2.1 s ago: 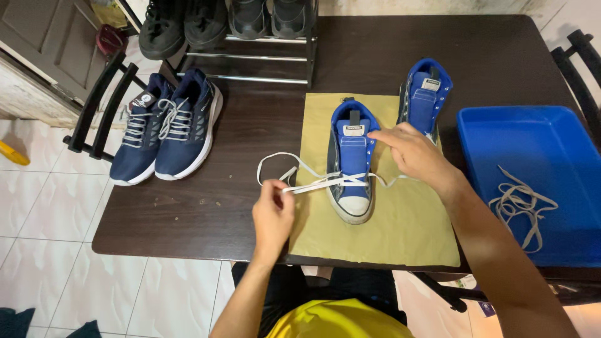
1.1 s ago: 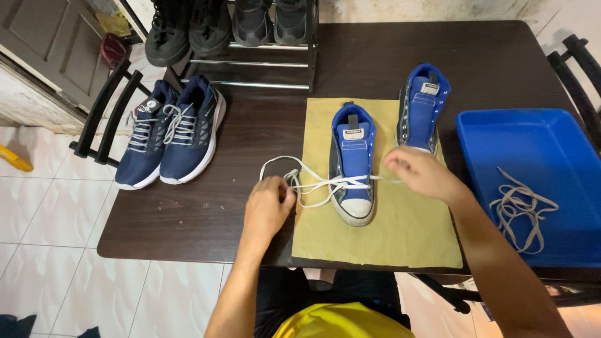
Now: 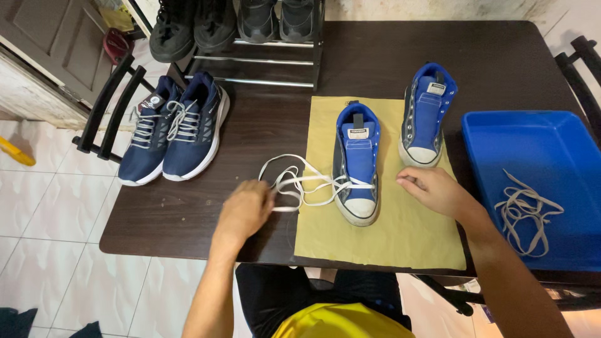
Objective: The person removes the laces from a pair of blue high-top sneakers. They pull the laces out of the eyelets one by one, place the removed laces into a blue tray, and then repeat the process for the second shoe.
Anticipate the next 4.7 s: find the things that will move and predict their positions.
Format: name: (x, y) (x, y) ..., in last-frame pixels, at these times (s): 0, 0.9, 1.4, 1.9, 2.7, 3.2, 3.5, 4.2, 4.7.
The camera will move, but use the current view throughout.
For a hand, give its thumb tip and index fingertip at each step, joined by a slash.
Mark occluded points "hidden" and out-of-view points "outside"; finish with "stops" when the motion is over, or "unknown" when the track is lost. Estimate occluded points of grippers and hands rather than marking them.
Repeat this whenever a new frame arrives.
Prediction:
white shoelace: (308, 185) (309, 188) (321, 189) (315, 193) (322, 194) (324, 191) (320, 192) (334, 182) (350, 182)
left hand: (268, 196)/(263, 194) (339, 163)/(338, 165) (340, 164)/(335, 168) (339, 165)/(336, 166) (346, 157)/(336, 164) (340, 158)/(332, 164) stops
right hand: (400, 184)/(400, 180) (349, 179)/(359, 175) (394, 178)/(398, 179) (349, 181)/(346, 170) (413, 184)/(405, 161) (366, 168)/(363, 165) (358, 186)/(352, 177) (369, 171)/(362, 158) (424, 159)/(421, 159)

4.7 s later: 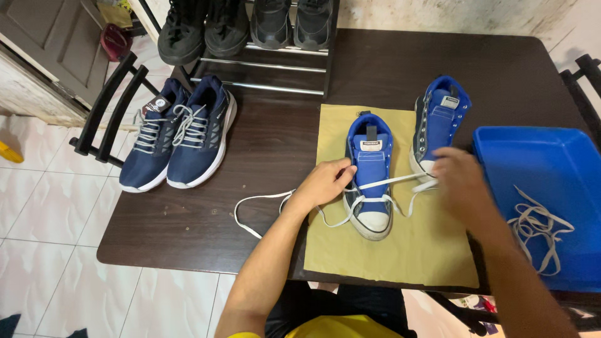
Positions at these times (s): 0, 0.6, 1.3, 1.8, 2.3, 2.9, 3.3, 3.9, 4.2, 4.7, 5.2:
white shoelace: (362, 192) (378, 200) (382, 198) (393, 189) (365, 184) (363, 189) (363, 201) (378, 206) (377, 220) stops
left hand: (354, 168)/(345, 175) (380, 197)/(371, 186) (371, 218)/(361, 215) (393, 182)/(391, 178) (317, 153)/(309, 126) (372, 249)/(368, 246) (353, 214)/(353, 218) (397, 212)/(397, 208) (408, 241)/(424, 239) (394, 205)/(398, 198) (400, 194)/(409, 189)
right hand: (439, 172)/(436, 172) (405, 173)/(409, 174) (381, 172)/(391, 181) (417, 203)/(426, 215) (432, 169)/(420, 143) (381, 180)/(392, 189) (389, 214)/(382, 205) (418, 214)/(412, 202) (388, 213)/(388, 197) (407, 222)/(402, 214) (393, 190)/(390, 186)

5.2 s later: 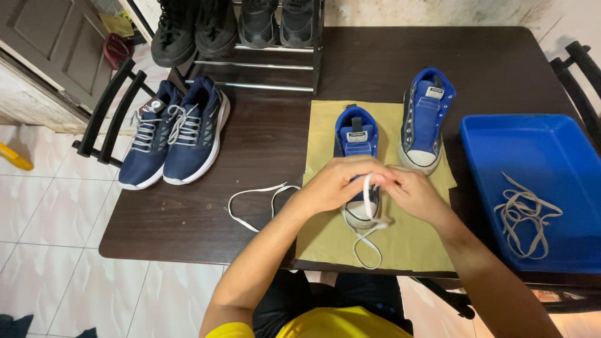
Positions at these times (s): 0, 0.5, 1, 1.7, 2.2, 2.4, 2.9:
white shoelace: (364, 207) (371, 207) (357, 212) (372, 194) (431, 191) (420, 199) (406, 218)
left hand: (380, 181)/(390, 177) (340, 182)/(341, 179) (347, 201)/(337, 199) (348, 203)/(343, 194) (352, 204)/(336, 197) (347, 197)/(338, 198) (343, 180)/(346, 180)
right hand: (380, 181)/(378, 178) (449, 170)/(441, 176) (371, 199)/(366, 186) (433, 168)/(423, 178) (586, 169)/(557, 178) (479, 180)/(470, 176) (358, 194)/(361, 189)

